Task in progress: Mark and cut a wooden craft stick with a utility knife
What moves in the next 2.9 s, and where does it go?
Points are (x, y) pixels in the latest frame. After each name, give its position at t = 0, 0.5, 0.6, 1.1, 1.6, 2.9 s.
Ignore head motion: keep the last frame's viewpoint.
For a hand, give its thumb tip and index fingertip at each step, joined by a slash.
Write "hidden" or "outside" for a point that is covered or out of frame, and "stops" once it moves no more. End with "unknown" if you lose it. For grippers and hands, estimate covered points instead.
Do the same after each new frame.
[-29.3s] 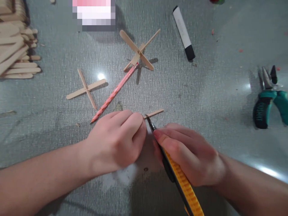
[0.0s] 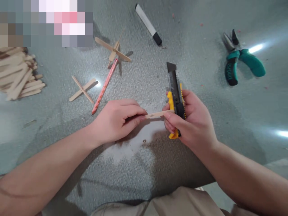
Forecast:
yellow and black utility knife: (176, 102) (173, 115) (167, 121) (224, 112) hidden (172, 132)
wooden craft stick: (156, 115) (155, 123) (152, 127) (136, 122) (144, 103) (137, 112)
left hand: (144, 115)/(146, 118) (137, 115)/(145, 116) (135, 115)/(141, 117) (145, 113)/(141, 99) (144, 122)/(143, 108) (132, 127)/(133, 124)
right hand: (161, 112)/(169, 98) (160, 125)/(163, 109) (157, 129)/(162, 112) (214, 112)/(207, 97) unknown

